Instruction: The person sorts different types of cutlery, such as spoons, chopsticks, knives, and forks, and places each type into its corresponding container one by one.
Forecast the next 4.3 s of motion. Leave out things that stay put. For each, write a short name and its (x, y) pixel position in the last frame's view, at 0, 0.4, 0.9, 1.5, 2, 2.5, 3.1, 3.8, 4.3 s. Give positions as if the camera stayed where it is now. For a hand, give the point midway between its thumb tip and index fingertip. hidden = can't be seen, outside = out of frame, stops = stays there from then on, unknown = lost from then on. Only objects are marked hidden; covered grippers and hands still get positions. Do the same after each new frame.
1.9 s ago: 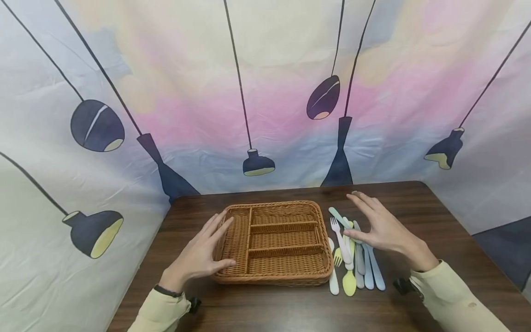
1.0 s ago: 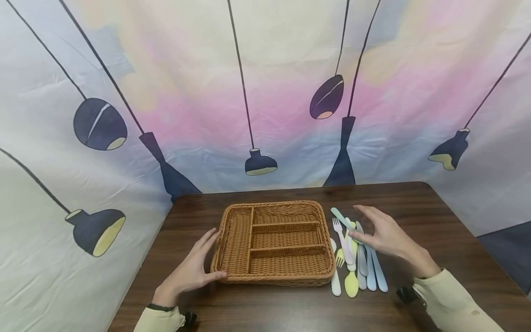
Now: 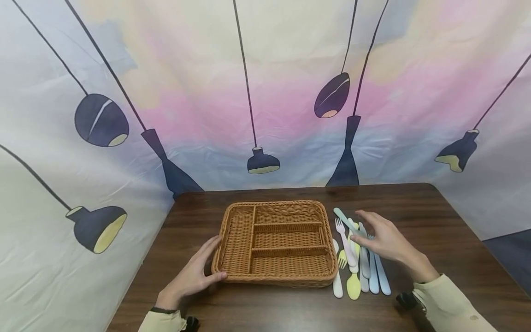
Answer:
right hand: (348, 225) (348, 227) (349, 230) (348, 232) (349, 233) (345, 232) (344, 234) (345, 237) (347, 239)

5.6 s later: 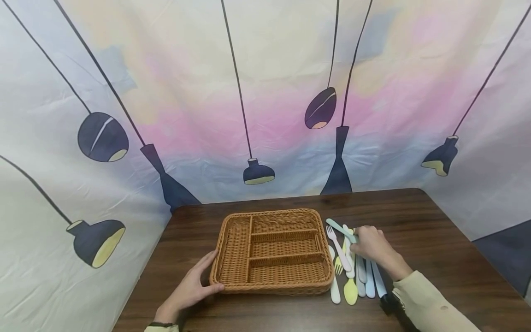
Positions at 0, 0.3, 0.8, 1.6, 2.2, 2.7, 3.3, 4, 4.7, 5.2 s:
mint green plastic fork: (343, 231) (344, 233) (345, 234) (348, 237) (350, 236) (351, 233) (353, 224) (343, 215) (316, 230) (301, 243)
right hand: (349, 242) (354, 249) (355, 250) (358, 249) (362, 244) (362, 237) (362, 225) (355, 214) (328, 227) (313, 237)

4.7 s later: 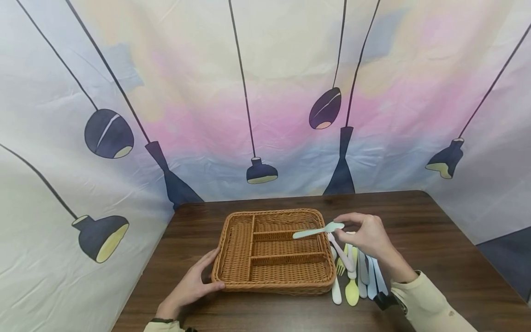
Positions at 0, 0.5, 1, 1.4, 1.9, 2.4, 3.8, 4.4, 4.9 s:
mint green plastic fork: (319, 231) (304, 243) (293, 253) (291, 276) stops
right hand: (330, 228) (315, 237) (301, 246) (298, 250) (301, 246) (306, 240) (335, 234) (350, 226) (359, 232)

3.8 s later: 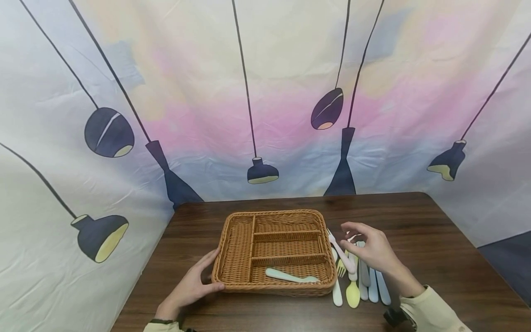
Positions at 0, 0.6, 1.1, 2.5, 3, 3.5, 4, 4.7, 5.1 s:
right hand: (336, 235) (352, 228) (360, 234) (362, 246) (366, 248) (367, 253) (373, 258) (379, 261) (380, 261)

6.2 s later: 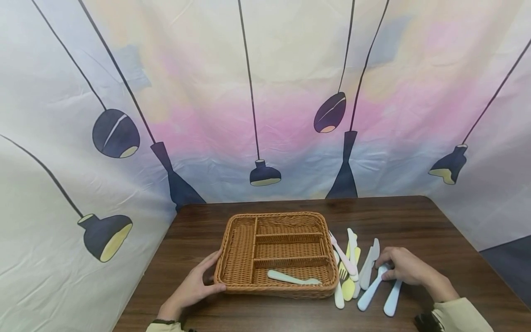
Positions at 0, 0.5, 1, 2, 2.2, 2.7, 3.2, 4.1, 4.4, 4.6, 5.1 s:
light blue plastic spoon: (374, 286) (375, 286) (371, 285) (364, 276) (361, 273) (351, 263) (341, 256) (325, 250) (320, 250) (315, 251) (302, 254)
right hand: (374, 276) (374, 275) (376, 274) (374, 267) (372, 265) (364, 257) (357, 251) (341, 247) (335, 248) (330, 249) (319, 253)

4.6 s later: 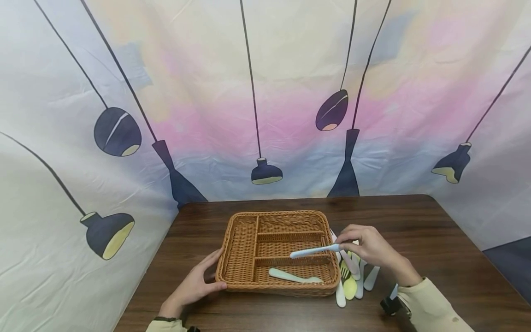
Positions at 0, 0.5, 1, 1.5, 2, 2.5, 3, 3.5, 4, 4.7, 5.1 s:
light blue plastic spoon: (316, 250) (304, 253) (296, 274) stops
white plastic spoon: (340, 283) (340, 283) (340, 283) (340, 283) (340, 283) (340, 283) (340, 283) (340, 283) (340, 282) (355, 280) (354, 280)
right hand: (332, 248) (320, 251) (318, 250) (321, 247) (329, 239) (331, 246) (327, 250) (326, 254) stops

